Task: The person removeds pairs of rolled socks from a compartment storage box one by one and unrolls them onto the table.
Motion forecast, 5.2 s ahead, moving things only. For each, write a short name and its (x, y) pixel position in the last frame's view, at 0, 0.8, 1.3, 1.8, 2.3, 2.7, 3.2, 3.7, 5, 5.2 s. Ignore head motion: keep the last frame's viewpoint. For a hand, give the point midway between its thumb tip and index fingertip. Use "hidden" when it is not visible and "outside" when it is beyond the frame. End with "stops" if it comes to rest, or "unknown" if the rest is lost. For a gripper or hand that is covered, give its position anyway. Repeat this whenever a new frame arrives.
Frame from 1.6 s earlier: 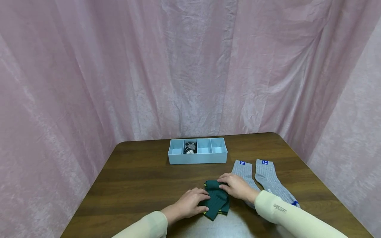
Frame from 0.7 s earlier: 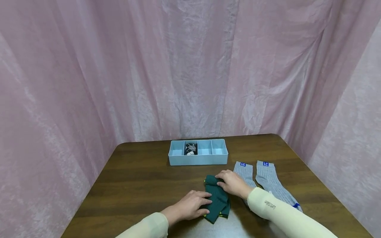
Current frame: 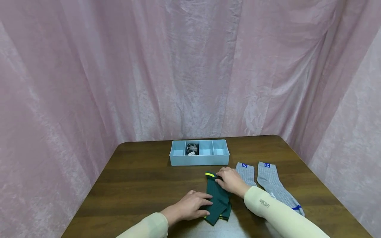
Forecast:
dark green sock: (217, 196) (216, 196) (216, 196) (217, 195) (210, 192) (203, 190) (203, 189) (203, 189) (207, 188) (208, 189)
dark green sock: (227, 210) (225, 212) (224, 212) (225, 212) (211, 210) (208, 201) (206, 201) (205, 202) (200, 197) (202, 199)
left hand: (209, 208) (207, 211) (206, 211) (213, 210) (199, 207) (185, 198) (188, 192) (188, 195) (191, 180) (197, 185)
right hand: (214, 176) (216, 173) (215, 172) (214, 178) (216, 181) (219, 184) (216, 180) (218, 187) (219, 191) (219, 194)

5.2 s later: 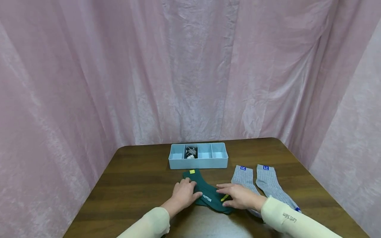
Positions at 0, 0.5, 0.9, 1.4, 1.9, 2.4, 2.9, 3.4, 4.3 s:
dark green sock: (207, 192) (210, 194) (214, 195) (216, 196) (215, 196) (203, 194) (203, 195) (202, 196) (218, 195)
dark green sock: (201, 202) (204, 197) (206, 195) (206, 193) (206, 192) (193, 190) (192, 191) (192, 191) (201, 201)
left hand: (196, 188) (204, 193) (208, 194) (201, 187) (204, 192) (190, 190) (189, 188) (188, 191) (188, 192)
right hand: (218, 197) (220, 208) (218, 205) (217, 197) (217, 200) (204, 200) (209, 192) (207, 197) (225, 192)

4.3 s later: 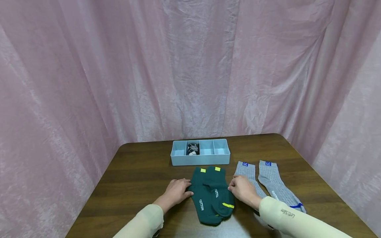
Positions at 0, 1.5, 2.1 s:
right hand: (227, 189) (217, 200) (216, 198)

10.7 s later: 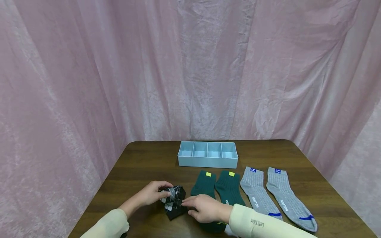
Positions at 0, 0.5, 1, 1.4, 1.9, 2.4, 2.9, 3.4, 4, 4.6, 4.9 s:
black argyle pair of socks: (175, 200) (174, 198) (173, 197) (173, 196) (173, 198) (172, 197) (171, 195) (170, 193) stops
left hand: (171, 189) (169, 186) (169, 187) (168, 183) (170, 185) (168, 179) (166, 177) (164, 175) (161, 172) (159, 169) (159, 168)
right hand: (183, 208) (178, 220) (177, 220) (176, 214) (175, 218) (173, 215) unknown

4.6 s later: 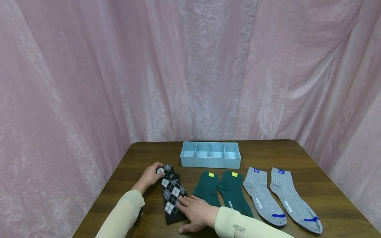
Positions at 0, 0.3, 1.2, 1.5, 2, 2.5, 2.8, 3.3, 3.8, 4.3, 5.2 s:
black argyle pair of socks: (173, 192) (172, 191) (171, 189) (171, 186) (170, 187) (171, 186) (170, 187) (163, 181) (158, 181) (160, 180) (162, 182)
left hand: (162, 169) (162, 168) (160, 164) (153, 160) (158, 164) (159, 166) (161, 171) (148, 174) (138, 182) (142, 188) (156, 189)

